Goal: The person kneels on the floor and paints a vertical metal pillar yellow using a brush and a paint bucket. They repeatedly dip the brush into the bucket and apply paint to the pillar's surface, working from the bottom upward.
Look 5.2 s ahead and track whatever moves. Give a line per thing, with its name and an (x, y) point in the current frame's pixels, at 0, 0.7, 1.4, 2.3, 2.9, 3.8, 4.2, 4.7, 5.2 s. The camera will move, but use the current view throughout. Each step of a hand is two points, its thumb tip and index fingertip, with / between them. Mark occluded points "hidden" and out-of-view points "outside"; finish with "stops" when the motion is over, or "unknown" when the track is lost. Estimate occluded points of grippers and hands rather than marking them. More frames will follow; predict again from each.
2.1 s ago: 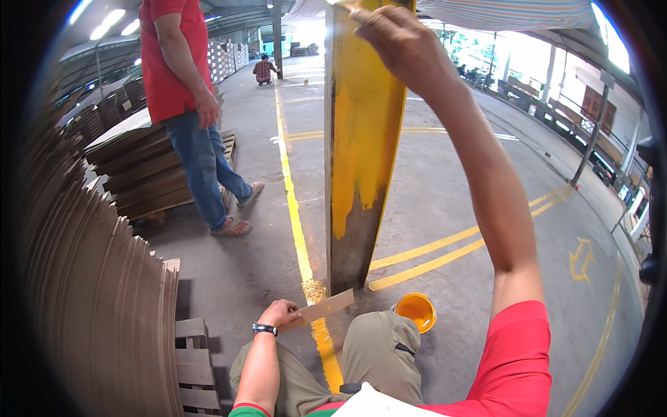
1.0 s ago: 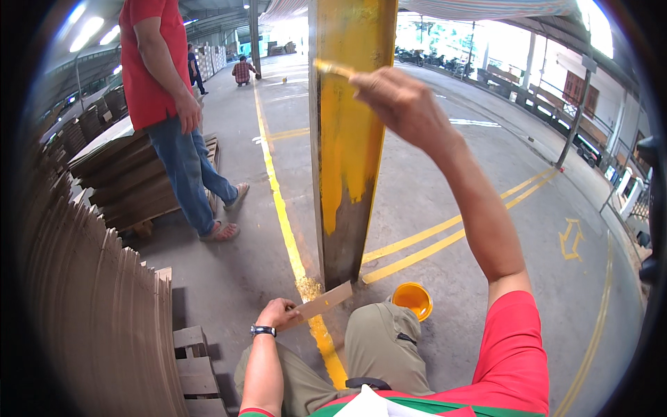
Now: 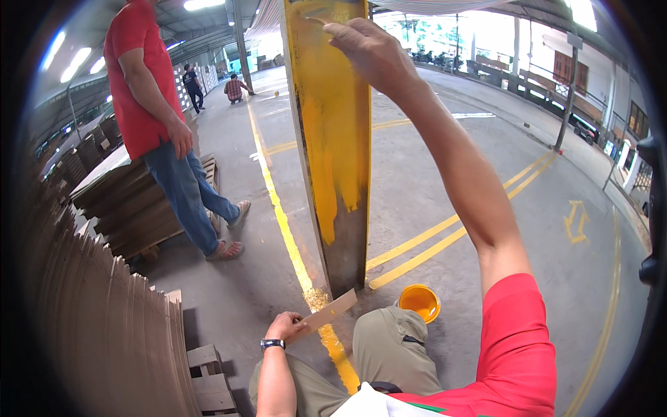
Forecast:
wooden-handled paintbrush: (321, 22) (308, 23) (327, 22) (347, 19) (342, 18) (349, 12) stops
right hand: (336, 43)/(326, 27) (319, 46)/(309, 28) (336, 42)/(332, 26) (352, 43)/(347, 24) (348, 40)/(344, 23) (344, 38)/(342, 29) (355, 39)/(347, 17) (349, 38)/(346, 21) (342, 36)/(341, 26)

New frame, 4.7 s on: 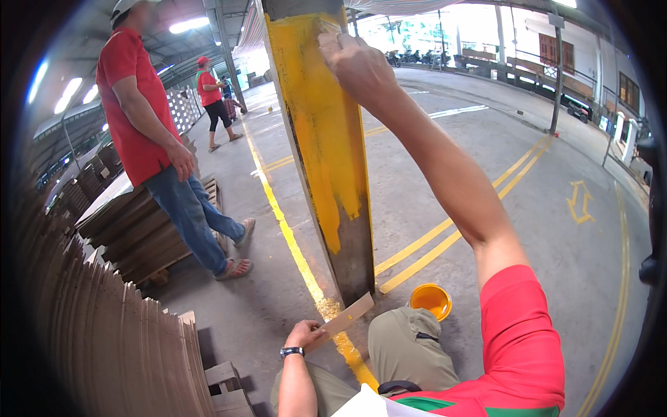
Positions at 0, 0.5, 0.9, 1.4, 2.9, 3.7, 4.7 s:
wooden-handled paintbrush: (329, 28) (329, 28) (321, 23) (306, 32) (364, 117) (393, 92) (435, 29)
long cardboard strip: (342, 320) (342, 319) (342, 321) (341, 321) (286, 304) (257, 43) (273, 33)
left hand: (324, 332)/(320, 327) (324, 332)/(320, 328) (324, 332)/(320, 328) (324, 332)/(320, 329) (243, 309)/(238, 312) (184, 43)/(191, 49) (207, 22)/(214, 52)
right hand: (333, 51)/(328, 34) (325, 50)/(324, 40) (320, 48)/(319, 35) (314, 58)/(304, 42) (395, 117)/(385, 119) (439, 92)/(420, 103) (464, 20)/(455, 37)

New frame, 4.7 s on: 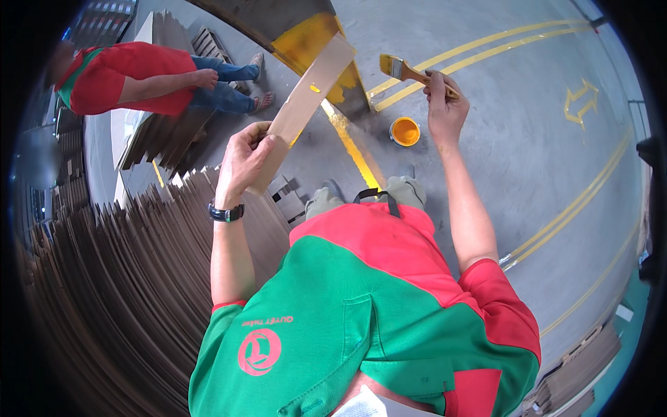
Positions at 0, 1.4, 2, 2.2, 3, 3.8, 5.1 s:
wooden-handled paintbrush: (411, 73) (449, 71) (421, 60) (418, 58) hidden hidden (445, 46)
long cardboard strip: (300, 105) hidden (292, 26) (289, 24) (296, 23) outside (435, 25)
left hand: (272, 137)/(275, 129) (324, 4)/outside (321, 2)/outside (317, 1)/outside (320, 2)/outside (322, 2)/outside (372, 16)/(368, 12)
right hand: (437, 75)/(427, 74) (434, 57)/(434, 51) (414, 48)/(409, 42) (413, 42)/(407, 34) outside outside (380, 14)/(385, 16)

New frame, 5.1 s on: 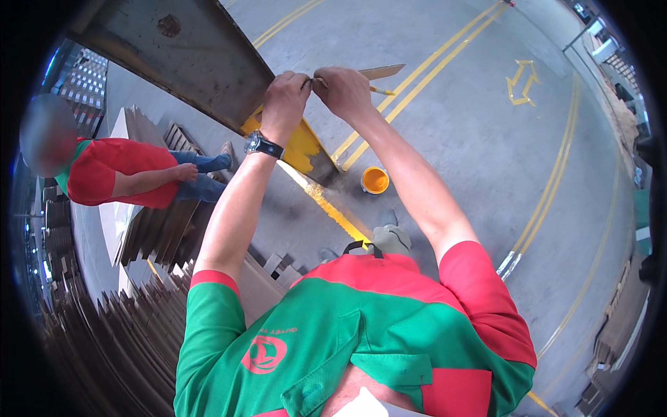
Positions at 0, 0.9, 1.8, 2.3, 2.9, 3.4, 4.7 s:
wooden-handled paintbrush: (373, 90) (420, 109) (412, 104) (404, 102) (390, 96) (333, 101) (330, 108)
long cardboard strip: (360, 75) (359, 110) (348, 111) (335, 113) (325, 118) (340, 128) (335, 135)
left hand: (310, 85)/(306, 83) (346, 117)/(353, 107) (342, 121)/(332, 118) (330, 122)/(328, 114) (323, 129)/(317, 122) (319, 129)/(317, 120) (314, 137)/(313, 130)
right hand: (316, 82)/(320, 82) (362, 103)/(358, 100) (347, 114)/(347, 110) (336, 112)/(342, 105) (333, 117)/(339, 112) (328, 122)/(336, 115) (326, 130)/(330, 124)

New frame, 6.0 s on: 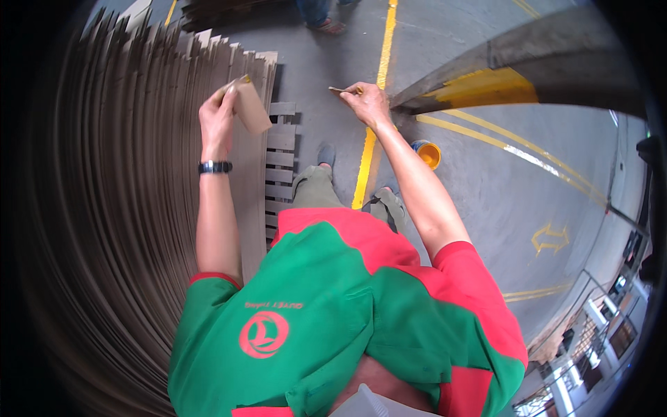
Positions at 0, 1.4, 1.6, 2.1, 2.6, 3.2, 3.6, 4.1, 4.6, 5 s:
wooden-handled paintbrush: (349, 92) (469, 173) (463, 175) (453, 172) (447, 164) (459, 140) (456, 144) stops
long cardboard strip: (250, 106) (532, 109) (557, 94) (527, 48) (529, 75) (510, 34) (526, 24) (524, 21) outside (518, 6)
left hand: (234, 90)/(236, 86) (537, 107)/(544, 84) (559, 92)/(565, 77) (536, 49)/(534, 27) (545, 81)/(548, 68) (544, 51)/(556, 48) (551, 30)/(564, 33) (555, 30)/(562, 30) (548, 22)/(561, 19) (546, 21)/(564, 17)
right hand: (344, 94)/(347, 91) (479, 180)/(476, 173) (470, 186)/(466, 179) (460, 182)/(457, 177) (454, 174)/(451, 169) (465, 148)/(463, 144) (464, 151)/(461, 148) stops

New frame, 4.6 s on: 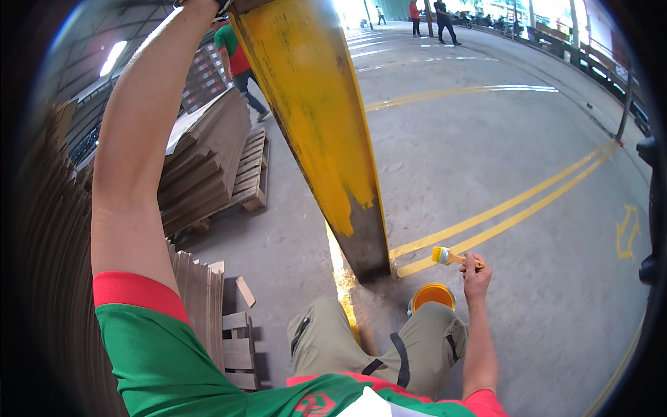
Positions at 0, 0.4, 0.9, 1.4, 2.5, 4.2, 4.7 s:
wooden-handled paintbrush: (455, 259) (454, 260) (455, 270) (459, 277) (452, 277) (434, 302) (429, 308)
long cardboard strip: (250, 4) outside (251, 3) (249, 3) (254, 1) hidden hidden
right hand: (468, 255)/(465, 256) (466, 256)/(463, 259) (466, 266)/(463, 268) (468, 275)/(466, 276) (461, 275)/(459, 276) (429, 301)/(432, 300) (435, 303)/(434, 305)

